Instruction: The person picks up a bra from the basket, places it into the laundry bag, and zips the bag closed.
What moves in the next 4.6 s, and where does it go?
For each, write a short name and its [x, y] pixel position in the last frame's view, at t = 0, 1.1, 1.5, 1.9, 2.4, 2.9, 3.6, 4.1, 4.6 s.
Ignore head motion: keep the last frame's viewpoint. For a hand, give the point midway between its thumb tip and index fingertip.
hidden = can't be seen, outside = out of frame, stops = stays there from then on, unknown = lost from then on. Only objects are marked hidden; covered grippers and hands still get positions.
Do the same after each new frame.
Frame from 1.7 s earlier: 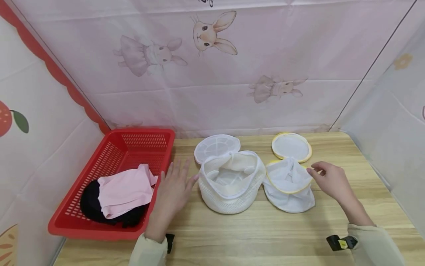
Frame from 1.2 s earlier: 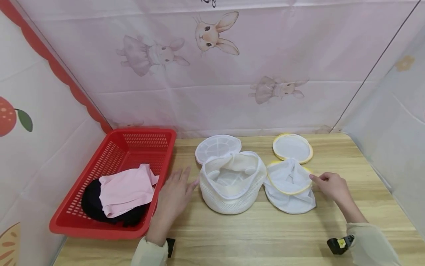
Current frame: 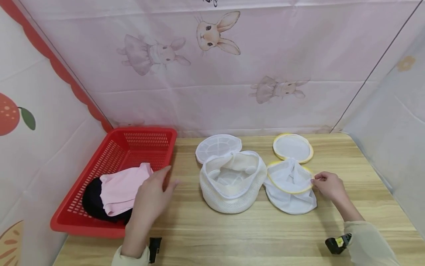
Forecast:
pink bra: [125, 189] [125, 189] [125, 189] [129, 189] [130, 189] [132, 188] [137, 186] stops
left hand: [171, 173] [110, 165] [109, 171] [109, 180] [109, 190] [116, 190] [120, 188] stops

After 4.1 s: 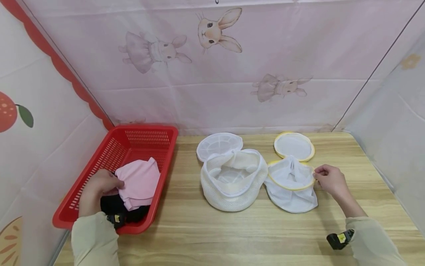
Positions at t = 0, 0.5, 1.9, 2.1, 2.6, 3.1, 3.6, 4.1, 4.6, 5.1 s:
pink bra: [138, 183] [138, 183] [130, 155] [131, 153] [139, 139] [164, 133] [204, 133] [224, 136] [244, 142] [258, 149]
left hand: [122, 183] [121, 184] [101, 164] [100, 160] [109, 147] [141, 137] [172, 136] [199, 138] [222, 145] [237, 153]
right hand: [311, 174] [311, 173] [312, 167] [312, 167] [312, 166] [313, 166] [312, 166] [311, 165] stops

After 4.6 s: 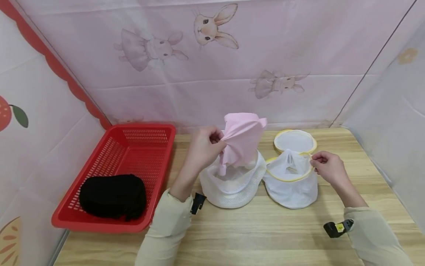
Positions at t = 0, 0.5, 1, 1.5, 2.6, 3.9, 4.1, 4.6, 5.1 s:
pink bra: [241, 139] [255, 146] [255, 152] [263, 147] [291, 146] [293, 153] [291, 153] [288, 152] [285, 153]
yellow-trimmed mesh laundry bag: [291, 177] [291, 177] [291, 177] [292, 177] [294, 184] [315, 177] [315, 177] [313, 173] [303, 174]
left hand: [220, 142] [235, 150] [235, 157] [245, 150] [269, 149] [269, 153] [269, 152] [269, 149] [280, 150]
right hand: [309, 160] [308, 159] [308, 160] [308, 158] [307, 157] [312, 140] [311, 140] [305, 137] [291, 137]

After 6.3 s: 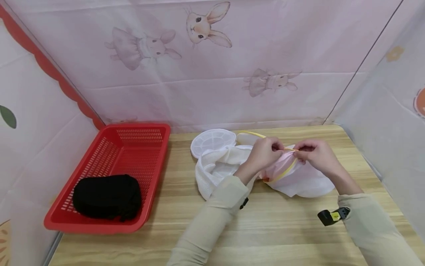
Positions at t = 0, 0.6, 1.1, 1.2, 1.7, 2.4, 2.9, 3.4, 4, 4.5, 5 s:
pink bra: [282, 164] [290, 156] [292, 153] [293, 153] [294, 150] [293, 162] [292, 164] [287, 167] [291, 173] [290, 175] [289, 180]
yellow-trimmed mesh laundry bag: [300, 175] [305, 173] [303, 172] [304, 172] [296, 172] [287, 173] [287, 174] stops
left hand: [279, 151] [258, 159] [264, 165] [266, 164] [265, 154] [269, 152] [268, 155] [270, 158] [268, 162] [267, 165] [268, 166]
right hand: [289, 152] [317, 141] [324, 143] [325, 143] [325, 150] [311, 165] [304, 174] [290, 179] [301, 145] [289, 153] [284, 168]

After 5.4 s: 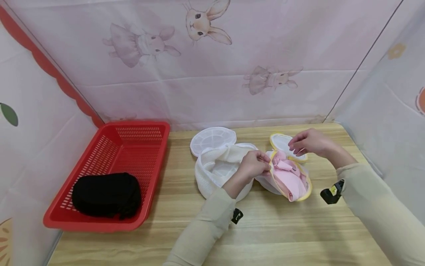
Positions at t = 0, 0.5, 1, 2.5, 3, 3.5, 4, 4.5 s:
left hand: [267, 165] [268, 164] [268, 162] [271, 161] [273, 160] [265, 159] [256, 159] [256, 160]
right hand: [287, 146] [280, 153] [283, 165] [280, 174] [275, 174] [294, 153] [313, 156] [306, 167]

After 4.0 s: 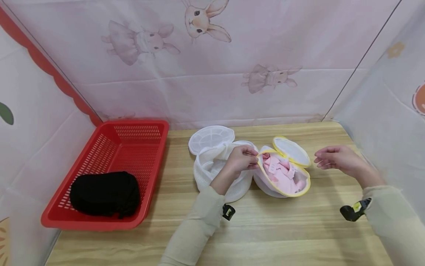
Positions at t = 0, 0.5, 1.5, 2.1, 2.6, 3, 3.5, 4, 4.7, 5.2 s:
pink bra: [283, 174] [283, 174] [282, 176] [283, 176] [283, 175] [283, 175] [283, 175] [283, 175] [282, 178] [283, 183]
right hand: [313, 155] [306, 165] [310, 158] [321, 146] [329, 138] [331, 138] [332, 139] [331, 145] [322, 157] [315, 167]

